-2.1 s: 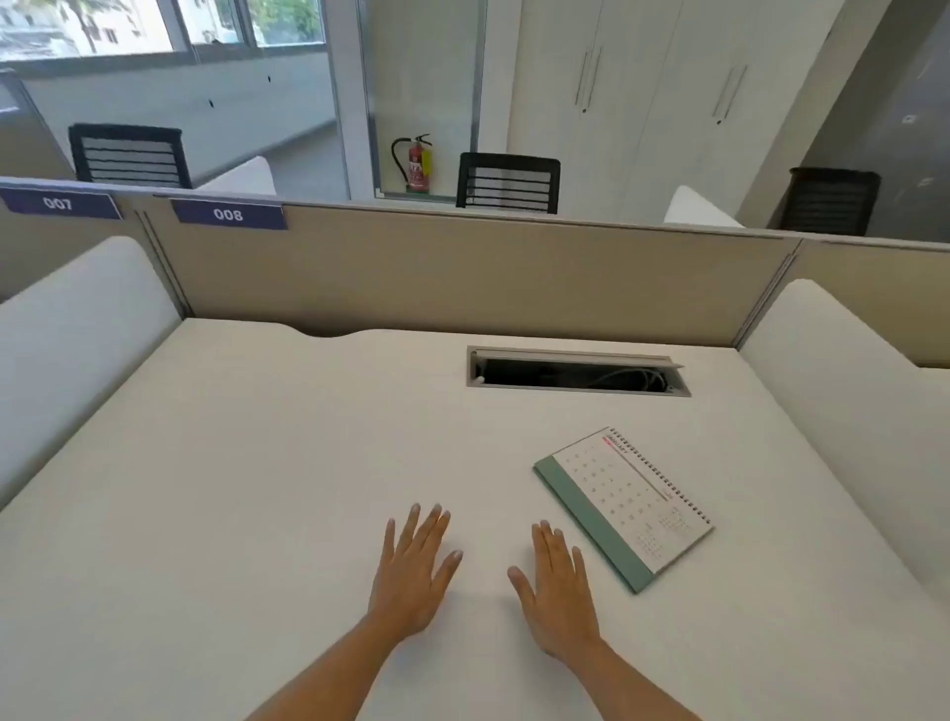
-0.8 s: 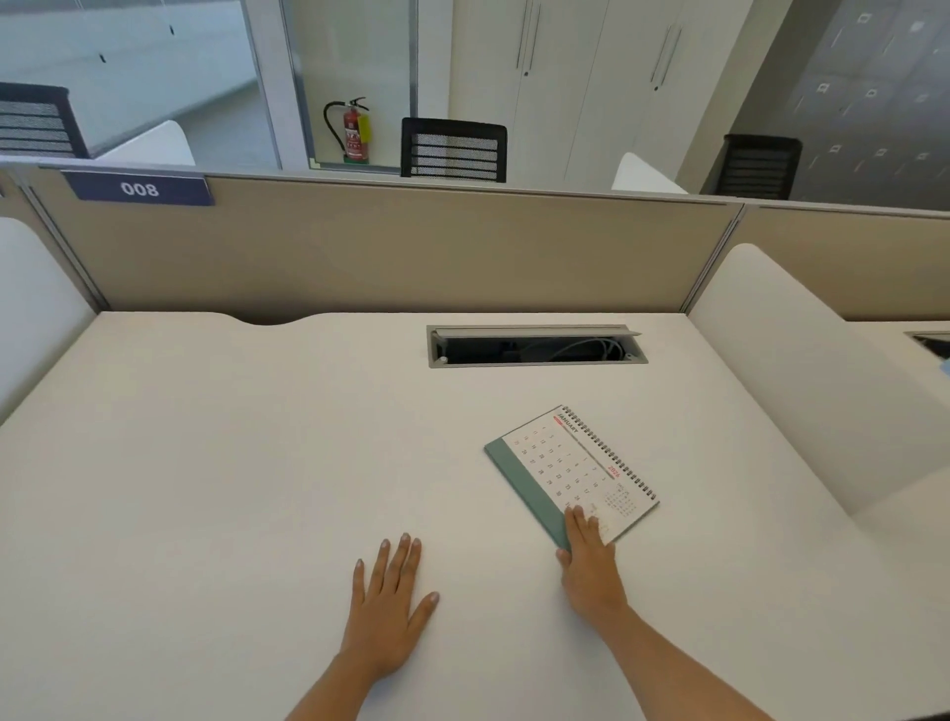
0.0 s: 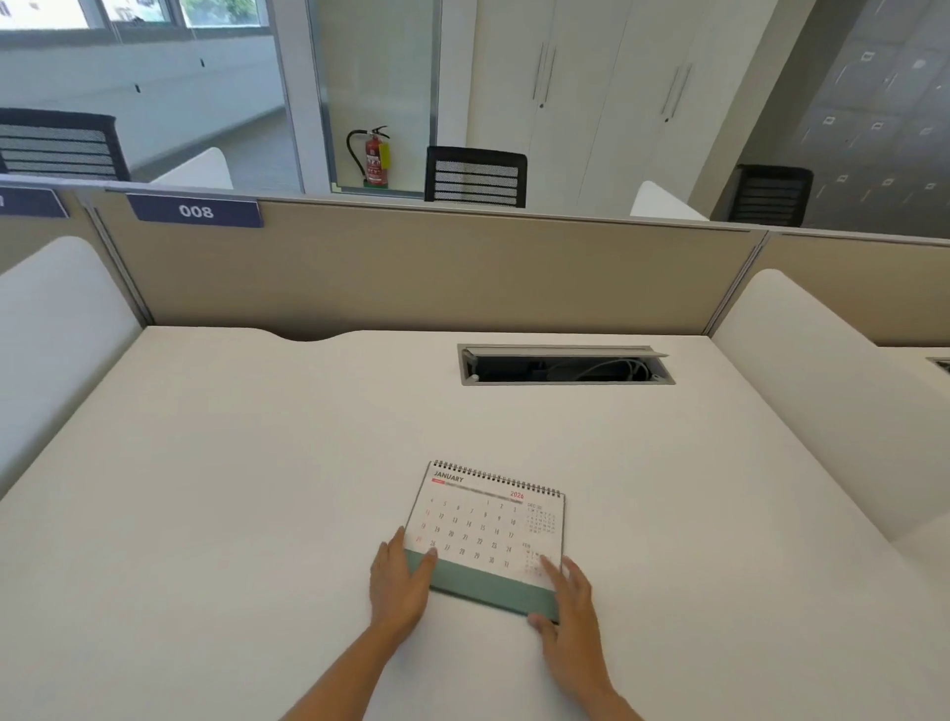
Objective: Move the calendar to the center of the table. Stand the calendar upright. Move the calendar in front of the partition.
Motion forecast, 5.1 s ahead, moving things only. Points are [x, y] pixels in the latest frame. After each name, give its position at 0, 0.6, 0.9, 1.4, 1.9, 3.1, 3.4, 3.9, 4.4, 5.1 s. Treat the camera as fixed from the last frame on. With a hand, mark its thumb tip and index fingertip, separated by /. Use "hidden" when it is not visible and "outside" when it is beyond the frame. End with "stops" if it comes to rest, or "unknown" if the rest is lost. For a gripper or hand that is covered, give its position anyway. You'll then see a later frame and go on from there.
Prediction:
spiral-bound desk calendar with green base: [485, 537] [477, 496] [492, 441] [481, 481] [455, 473] [421, 481] [420, 485] [379, 452] [334, 359] [323, 362]
left hand: [429, 549]/[398, 529] [432, 491]/[426, 486] [495, 454]/[484, 437] [543, 552]/[556, 524] [383, 471]/[355, 459] [358, 504]/[337, 506] [357, 516]/[345, 513] [328, 477]/[302, 474] [288, 386]/[273, 388] [291, 394]/[247, 386]
right hand: [533, 617]/[538, 556] [519, 527]/[537, 509] [517, 449]/[501, 438] [511, 475]/[506, 481] [514, 469]/[506, 457] [471, 504]/[481, 488] [472, 507]/[479, 491] [434, 470]/[438, 450] [385, 375]/[387, 361] [377, 376]/[387, 359]

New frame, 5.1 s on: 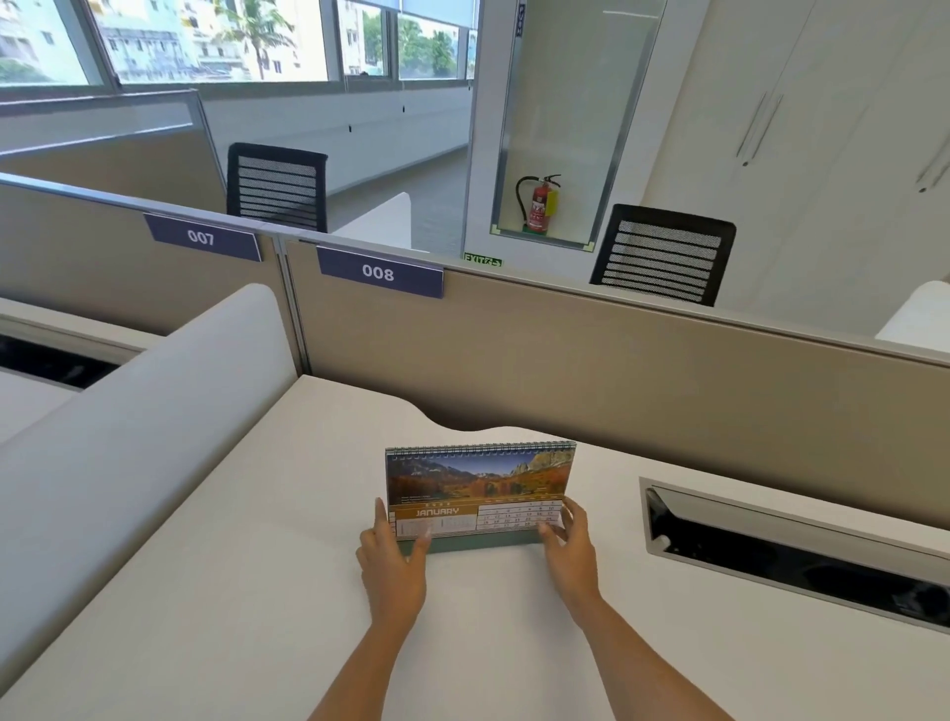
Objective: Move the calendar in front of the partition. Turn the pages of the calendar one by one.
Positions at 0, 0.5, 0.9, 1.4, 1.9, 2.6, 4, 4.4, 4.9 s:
spiral-bound desk calendar with green base: [478, 497] [479, 501] [482, 510] [481, 522] [473, 508] stops
left hand: [430, 528]/[382, 500] [453, 561]/[393, 520] [420, 567]/[400, 547] [419, 449]/[429, 428] [444, 473]/[402, 417] [441, 538]/[394, 487] [420, 460]/[407, 434] [410, 511]/[367, 480] [437, 541]/[415, 503]
right hand: [540, 524]/[555, 499] [521, 551]/[556, 517] [572, 531]/[549, 543] [623, 412]/[568, 403] [559, 455]/[568, 419] [539, 509]/[547, 490] [517, 478]/[529, 432] [547, 515]/[598, 481] [529, 537]/[538, 504]

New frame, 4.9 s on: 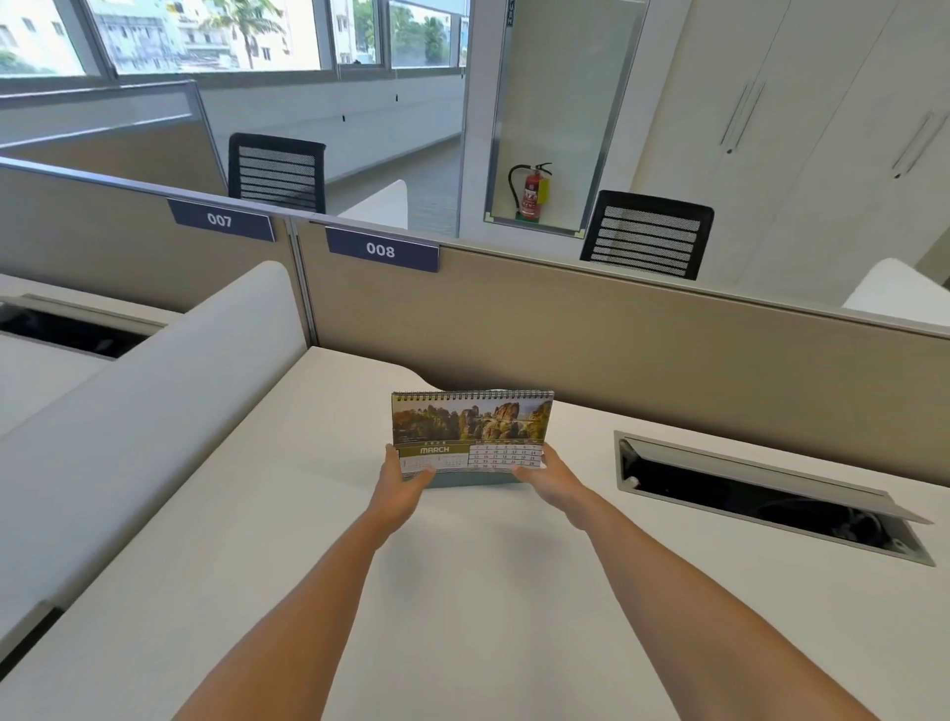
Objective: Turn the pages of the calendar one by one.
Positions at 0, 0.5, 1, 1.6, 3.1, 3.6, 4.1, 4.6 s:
left hand: [436, 467]/[417, 440] [426, 462]/[418, 461] [421, 375]/[462, 380] [417, 418]/[414, 379] [426, 476]/[404, 456] [362, 378]/[419, 391] [402, 375]/[410, 376] [409, 389]/[414, 389]
right hand: [513, 464]/[522, 441] [549, 445]/[538, 463] [589, 354]/[537, 365] [509, 431]/[532, 382] [541, 452]/[539, 463] [613, 376]/[546, 383] [532, 377]/[532, 372] [526, 391]/[525, 377]

